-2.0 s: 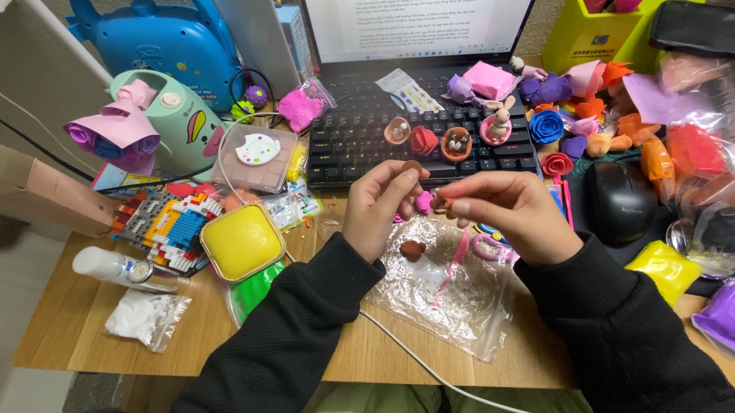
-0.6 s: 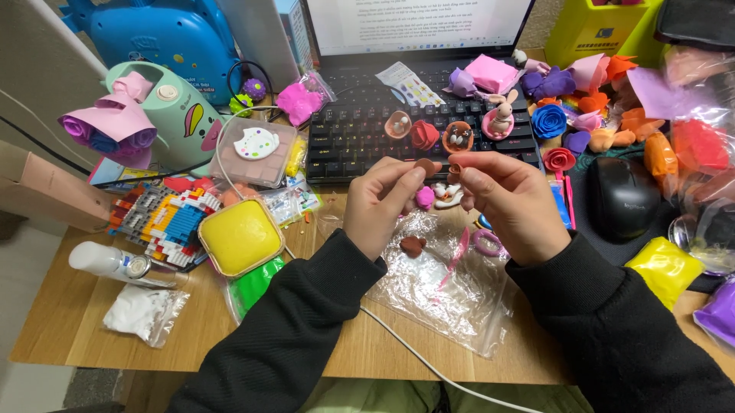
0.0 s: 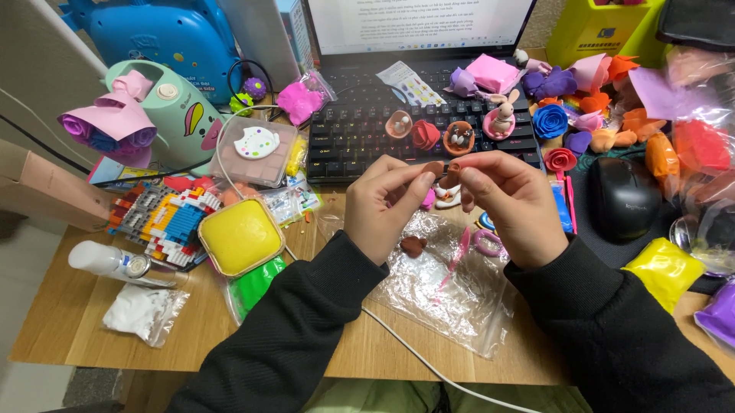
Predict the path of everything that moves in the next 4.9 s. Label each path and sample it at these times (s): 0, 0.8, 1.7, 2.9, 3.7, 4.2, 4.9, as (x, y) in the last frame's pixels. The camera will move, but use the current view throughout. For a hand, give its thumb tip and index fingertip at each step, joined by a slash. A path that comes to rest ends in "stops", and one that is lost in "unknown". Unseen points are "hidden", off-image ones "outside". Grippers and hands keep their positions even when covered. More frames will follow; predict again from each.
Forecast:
small brown clay rose: (454, 172) (454, 172) (452, 172) (443, 169) (438, 169) (432, 158) (429, 162)
flat brown clay petal: (433, 169) (437, 175) (441, 181) (443, 183) (449, 178) stops
left hand: (428, 177)/(431, 162) (430, 178)/(438, 175) (443, 186)/(455, 180) (439, 186)/(445, 178) (440, 184)/(441, 175) (434, 180)/(439, 167) (426, 172)/(410, 172)
right hand: (463, 170)/(454, 160) (465, 169)/(454, 160) (461, 180)/(462, 164) (441, 190)/(443, 172) (446, 185)/(448, 169) (455, 175)/(455, 171) (454, 178)/(456, 172)

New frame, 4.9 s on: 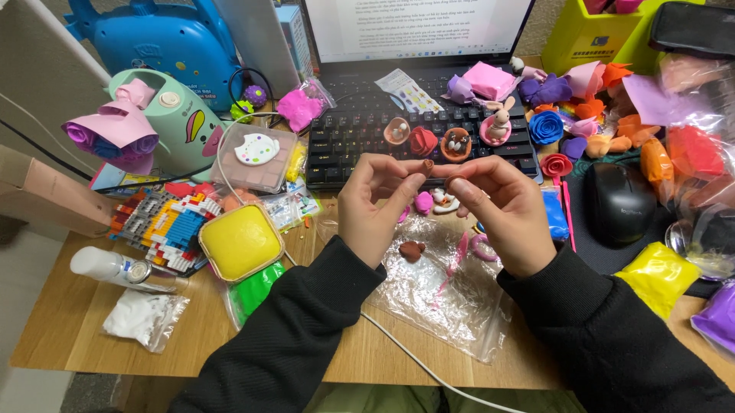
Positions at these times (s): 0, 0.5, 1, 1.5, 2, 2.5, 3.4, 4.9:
small brown clay rose: (427, 168) (423, 172) (429, 174) (430, 174) (430, 174) (435, 175) (446, 185) (448, 186)
flat brown clay petal: (451, 180) (466, 169) (460, 174) (463, 173) (461, 178) (455, 178) (453, 188) hidden
left hand: (424, 177)/(408, 177) (427, 180)/(405, 176) (427, 182)/(410, 175) (427, 182)/(411, 175) (425, 180)/(412, 177) (430, 183)/(415, 178) (445, 192)/(426, 187) (448, 197)/(426, 190)
right hand: (452, 183)/(454, 177) (457, 176)/(461, 163) (452, 181)/(456, 166) (462, 176)/(461, 169) (468, 170)/(461, 167) (452, 185)/(458, 164) (449, 193)/(456, 184) (447, 192)/(455, 177)

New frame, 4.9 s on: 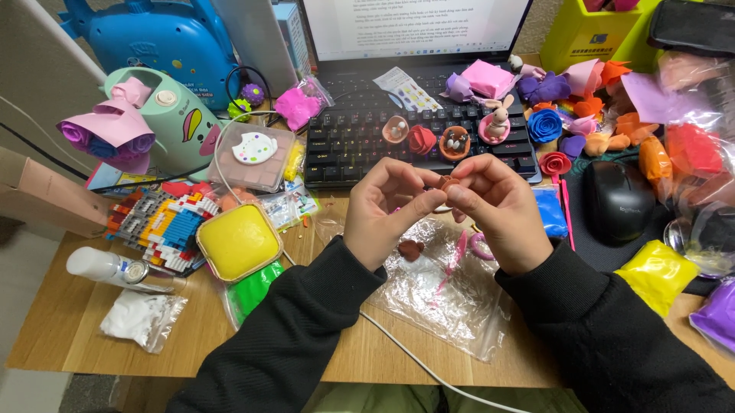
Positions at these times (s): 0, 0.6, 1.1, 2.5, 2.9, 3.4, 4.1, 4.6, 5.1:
left hand: (447, 194)/(425, 188) (435, 186)/(424, 176) (435, 192)/(427, 174) (435, 189)/(437, 176) (432, 186)/(439, 174) (435, 194)/(449, 185) (428, 192)/(438, 182) (434, 192)/(442, 179) (433, 195)/(446, 186)
right hand: (446, 190)/(454, 174) (439, 200)/(443, 169) (434, 208)/(442, 176) (441, 200)/(451, 172) (442, 200)/(453, 173) (434, 207)/(450, 168) (439, 202)/(450, 176) (441, 201)/(454, 174) (436, 209)/(450, 171)

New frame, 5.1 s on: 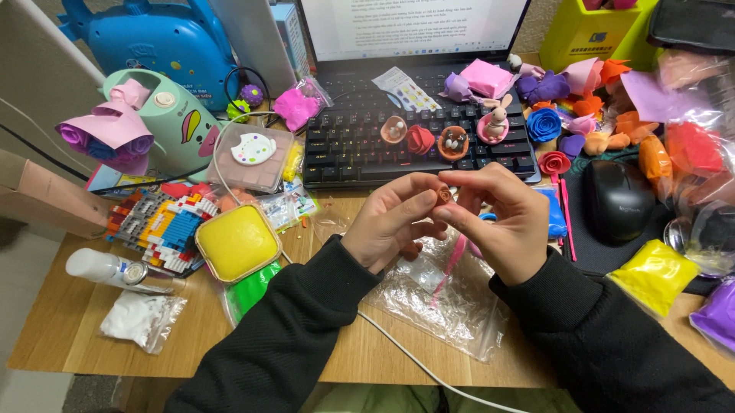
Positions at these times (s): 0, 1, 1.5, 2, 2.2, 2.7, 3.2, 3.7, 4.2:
small brown clay rose: (443, 195) (449, 202) (448, 199) (435, 197) (431, 228) (438, 251) stops
brown clay lump: (410, 249) (410, 249) (410, 249) (410, 249) (408, 247) (405, 229) (413, 212) (422, 203) (422, 196)
left hand: (433, 194)/(446, 186) (435, 200)/(460, 203) (434, 190)/(459, 214) (421, 265)/(417, 230) (410, 270)/(414, 246) (419, 232)/(415, 235) (422, 216)/(412, 222) (419, 190)/(423, 202) (428, 202)/(411, 212)
right hand: (436, 209)/(449, 171) (433, 217)/(443, 178) (433, 212)/(443, 180) (438, 205)/(433, 197) (433, 238)/(434, 229) (437, 261)/(442, 239) (420, 225)/(432, 238) (434, 206)/(428, 210) (434, 203)/(422, 182)

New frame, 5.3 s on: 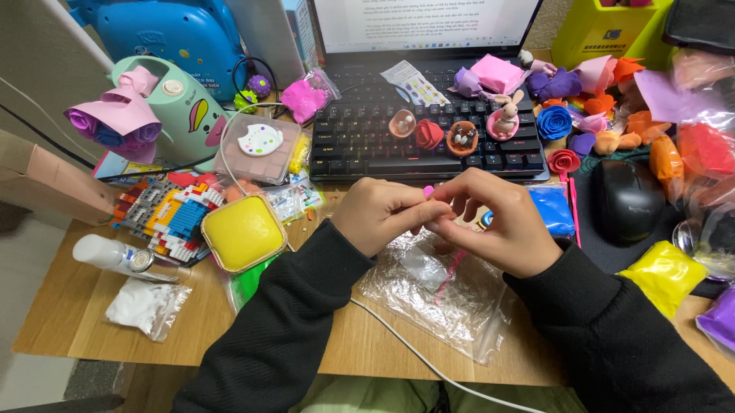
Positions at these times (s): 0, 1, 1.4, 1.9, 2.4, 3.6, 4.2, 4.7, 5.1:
brown clay lump: hidden (471, 209) (416, 233) (392, 263) (399, 266) stops
left hand: (445, 200)/(416, 231) (393, 152)/(398, 187) (415, 166)/(412, 159) (403, 160)/(421, 138) (409, 165)/(417, 133) (450, 202)/(451, 177) (435, 186)/(439, 175) (433, 181)/(439, 173) (428, 177)/(425, 190)
right hand: (433, 219)/(431, 198) (454, 207)/(455, 222) (417, 240)/(407, 221) (395, 267)/(394, 254) (423, 215)/(429, 204) (460, 181)/(451, 200) (444, 183)/(437, 180) (446, 186)/(429, 200) (445, 185)/(432, 176)

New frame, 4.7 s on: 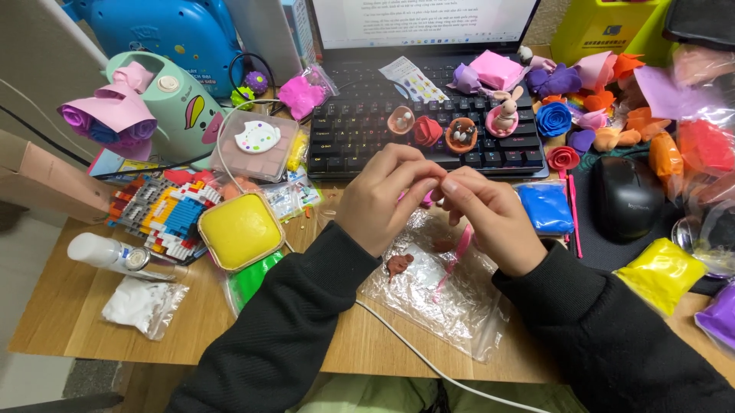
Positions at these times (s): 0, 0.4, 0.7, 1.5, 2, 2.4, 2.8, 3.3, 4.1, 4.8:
left hand: (433, 177)/(439, 170) (428, 173)/(425, 187) (431, 174)/(428, 195) (427, 171)/(446, 195) (429, 169)/(442, 164) (431, 172)/(441, 164) (434, 174)/(443, 166) (434, 176)/(440, 164) (450, 207)/(452, 165) (427, 173)/(438, 186)
right hand: (445, 183)/(429, 198) (445, 182)/(431, 173) (437, 187)/(433, 167) (432, 192)/(440, 175) (455, 180)/(451, 201) (448, 178)/(437, 176) (472, 169)/(456, 205) (443, 188)/(448, 179) (443, 188)/(452, 184) (526, 139)/(519, 145)

